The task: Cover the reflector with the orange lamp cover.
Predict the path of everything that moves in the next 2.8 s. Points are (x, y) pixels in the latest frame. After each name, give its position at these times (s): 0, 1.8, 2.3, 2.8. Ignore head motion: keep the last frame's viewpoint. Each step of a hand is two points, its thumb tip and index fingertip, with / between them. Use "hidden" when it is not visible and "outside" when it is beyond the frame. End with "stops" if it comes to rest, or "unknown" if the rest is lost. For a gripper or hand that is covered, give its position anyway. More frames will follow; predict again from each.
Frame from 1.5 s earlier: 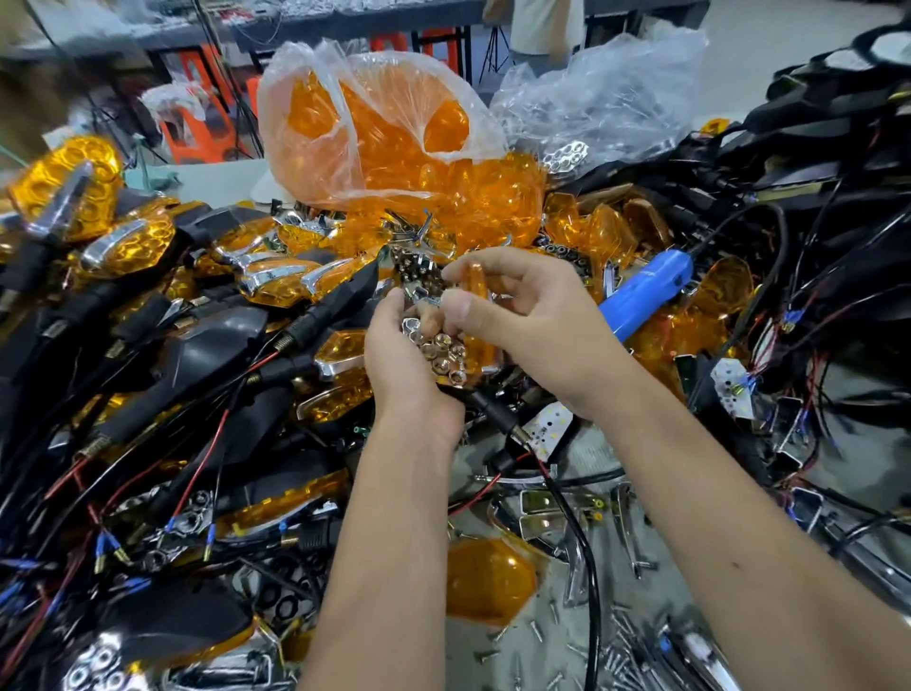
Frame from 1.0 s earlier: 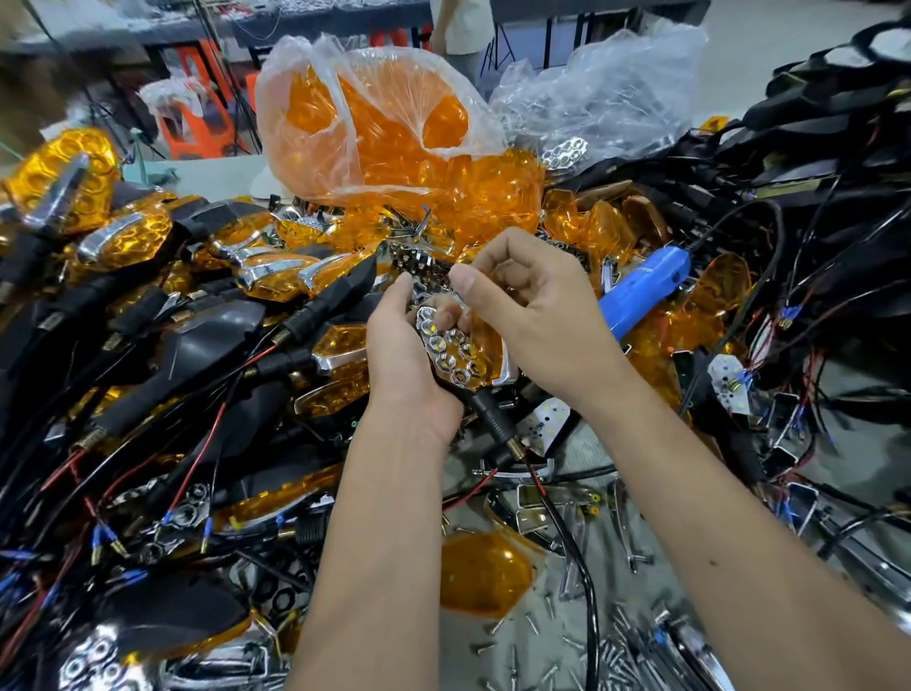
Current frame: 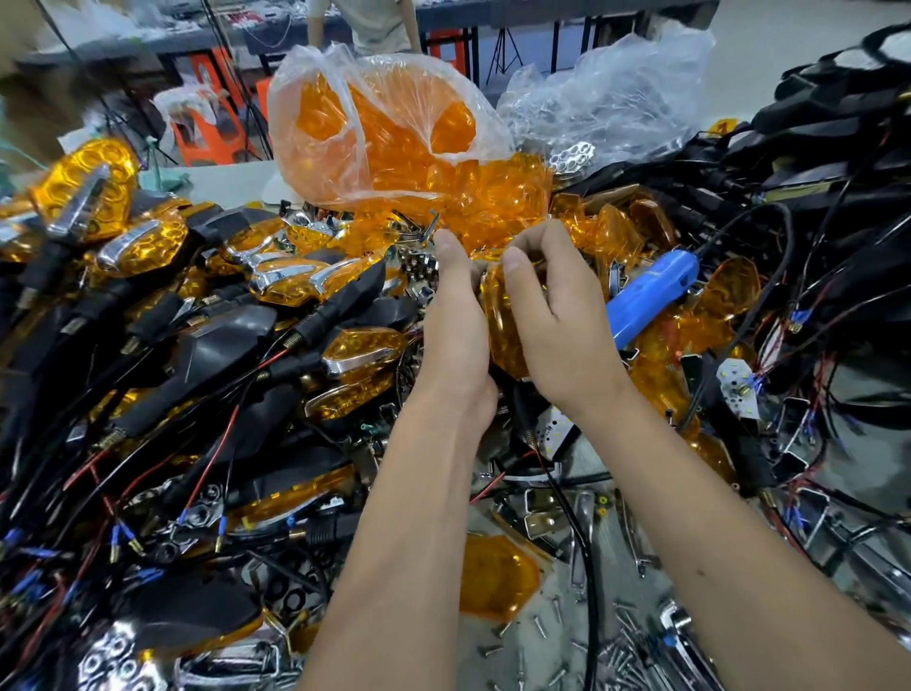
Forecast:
black turn signal housing with reflector and cable: (494, 328) (465, 312) (453, 310) (453, 346)
orange lamp cover with chrome strip: (500, 321) (455, 334) (451, 329) (461, 329)
right hand: (509, 254)/(504, 270) (450, 336)/(452, 306) (439, 333)/(443, 312) (460, 322)/(464, 334)

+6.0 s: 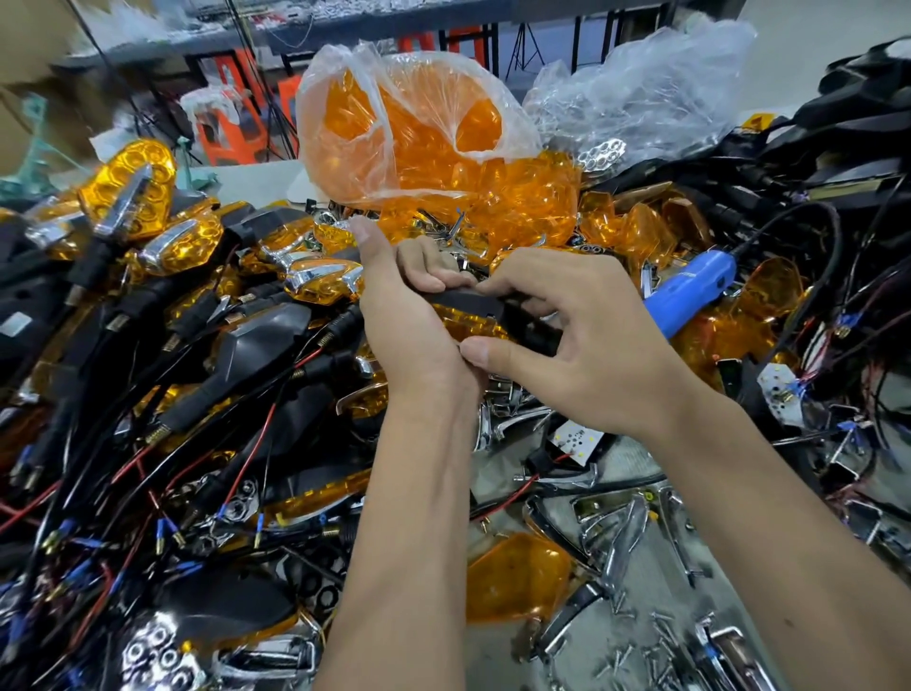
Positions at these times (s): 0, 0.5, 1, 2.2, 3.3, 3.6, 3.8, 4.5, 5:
black turn signal housing with reflector and cable: (477, 308) (499, 328) (501, 327) (563, 261) (537, 319) (545, 317) (530, 289) (531, 292) (558, 294)
orange lamp cover with chrome strip: (467, 326) (510, 301) (512, 303) (562, 283) (542, 293) (559, 293) (526, 259) (514, 256) (524, 314)
right hand: (466, 340)/(489, 314) (528, 293)/(503, 338) (532, 288)/(522, 332) (531, 287)/(544, 253) (558, 238)/(556, 316) (546, 248)/(515, 304) (496, 309)/(519, 269) (505, 312)/(517, 263) (609, 207)/(596, 293)

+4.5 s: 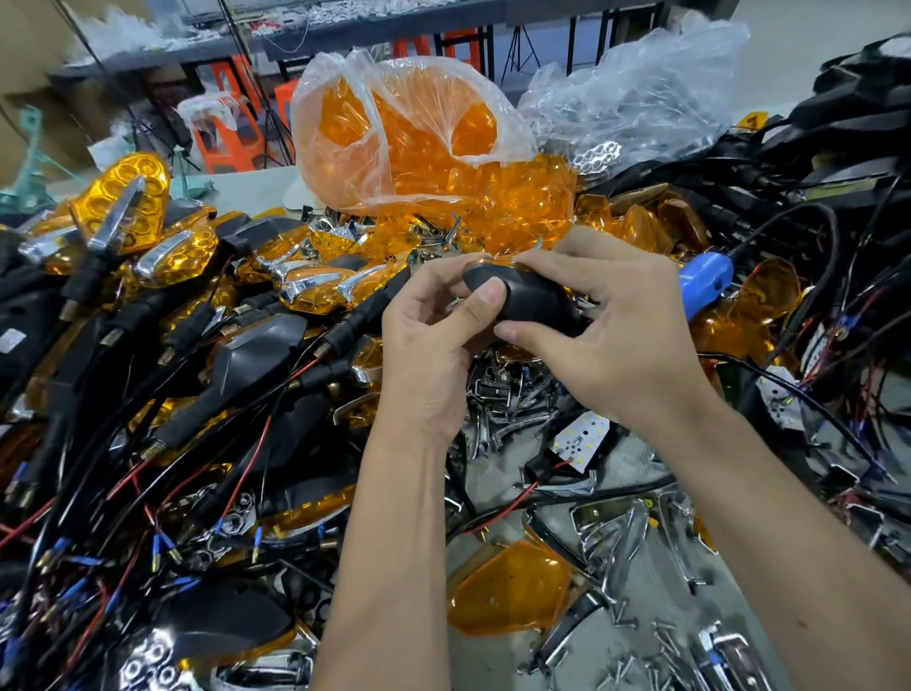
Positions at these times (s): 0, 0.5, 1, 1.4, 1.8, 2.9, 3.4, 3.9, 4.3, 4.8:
black turn signal housing with reflector and cable: (527, 299) (554, 302) (552, 362) (547, 365) (577, 314) (552, 296) (555, 294) (554, 310) (572, 313) (573, 321)
orange lamp cover with chrome strip: (510, 264) (520, 321) (530, 377) (534, 386) (545, 299) (544, 330) (535, 318) (539, 330) (543, 285) (549, 294)
left hand: (499, 289)/(487, 267) (580, 318)/(535, 299) (466, 251)/(572, 302) (483, 254)/(555, 314) (512, 231)/(553, 270) (522, 271)/(517, 270) (518, 287)/(516, 267) (509, 302)/(511, 284) (537, 278)/(544, 274) (540, 285)/(544, 288)
right hand: (501, 320)/(512, 270) (604, 214)/(592, 300) (535, 299)/(513, 323) (531, 307)/(512, 323) (588, 237)/(574, 294) (562, 274)/(549, 308) (528, 323)/(542, 327) (522, 344)/(537, 297) (564, 265)/(544, 300) (551, 294)/(545, 313)

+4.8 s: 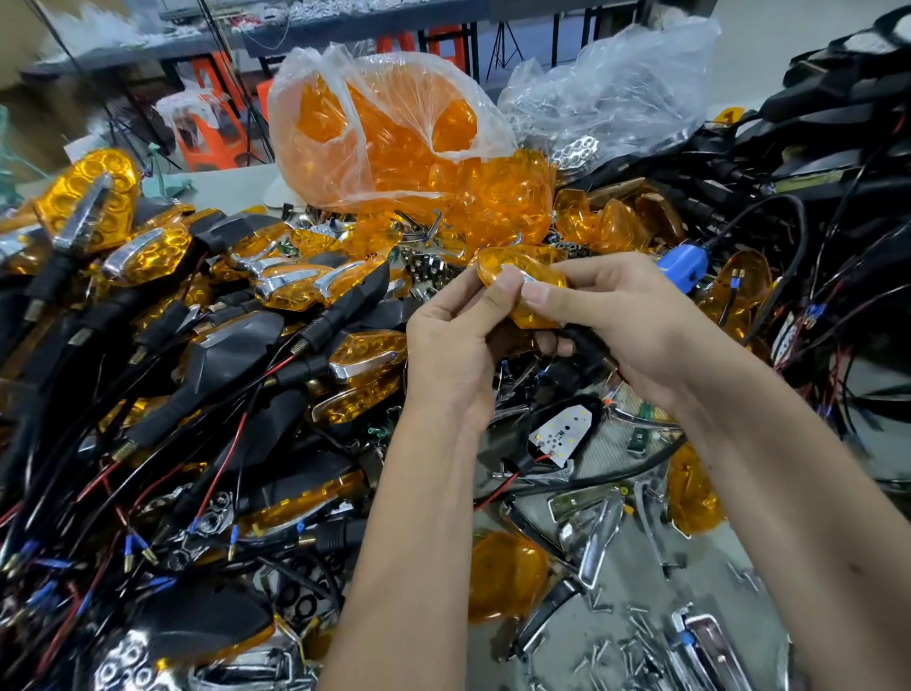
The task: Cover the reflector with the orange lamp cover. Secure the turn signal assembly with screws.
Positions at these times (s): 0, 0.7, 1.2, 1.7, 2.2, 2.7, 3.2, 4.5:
black turn signal housing with reflector and cable: (548, 313) (445, 316) (429, 315) (464, 330) (497, 326) (505, 335) (505, 336) (512, 334)
orange lamp cover with chrome strip: (524, 288) (443, 289) (386, 290) (438, 317) hidden hidden hidden hidden
left hand: (515, 278)/(519, 282) (451, 275)/(460, 293) (458, 264)/(451, 292) (445, 251)/(488, 307) (490, 256)/(525, 311) (502, 261)/(539, 321) (502, 264)/(542, 324) (516, 263)/(551, 317)
right hand: (525, 287)/(521, 307) (502, 484)/(499, 477) (480, 673)/(458, 649) (512, 316)/(520, 296) (523, 303)/(529, 299) (519, 312)/(528, 316) (522, 308)/(533, 315) (567, 222)/(611, 281)

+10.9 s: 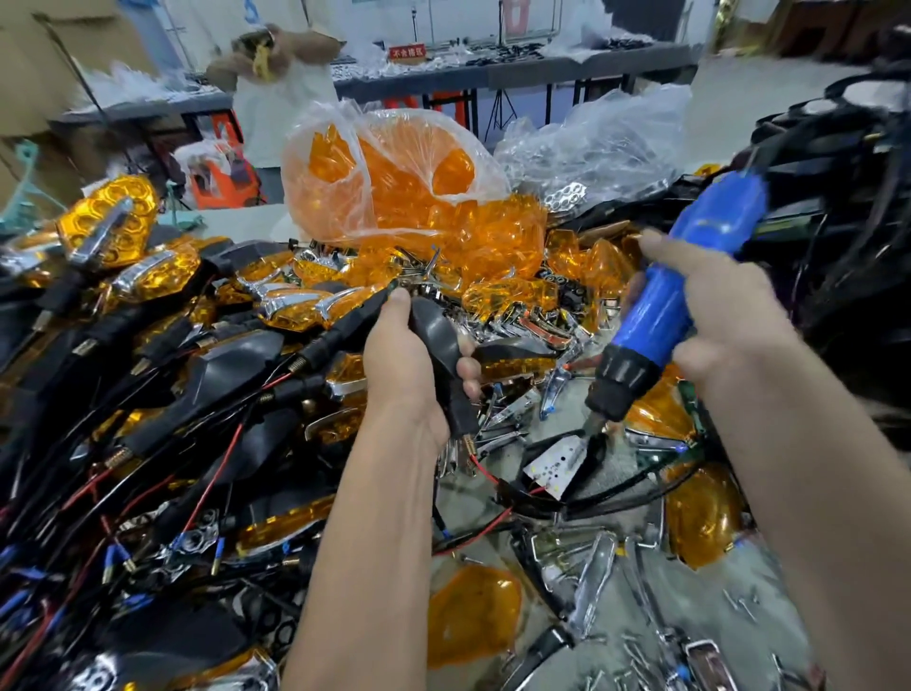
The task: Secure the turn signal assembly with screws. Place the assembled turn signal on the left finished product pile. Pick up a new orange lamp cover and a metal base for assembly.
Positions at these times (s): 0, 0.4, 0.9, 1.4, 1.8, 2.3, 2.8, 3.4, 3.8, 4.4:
black turn signal housing with reflector and cable: (437, 342) (476, 335) (480, 319) (447, 178) (230, 286) (229, 277) stops
orange lamp cover with chrome strip: hidden (453, 335) (471, 304) (436, 148) (231, 274) (248, 293) stops
blue electric screwdriver: (672, 292) (599, 344) (623, 326) stops
plain orange lamp cover: hidden (720, 315) (720, 315) (720, 315) (720, 315) (720, 315) (732, 325) (701, 317) (546, 357) (500, 350)
left hand: (403, 289)/(453, 325) (446, 307)/(476, 314) (466, 280)/(449, 270) (302, 252)/(334, 327) (36, 413)/(2, 464) (400, 293)/(401, 313) (649, 403)/(671, 385) (646, 330)/(634, 305) (548, 360)/(532, 339) (500, 331)/(491, 328)
right hand: (631, 239)/(656, 252) (571, 296)/(606, 296) (448, 340)/(470, 293) (417, 143)/(423, 172) (181, 289)/(240, 234) (408, 308)/(413, 304) (723, 344)/(728, 328) (673, 280)/(676, 262) (646, 450)/(649, 452) (572, 524)/(569, 530)

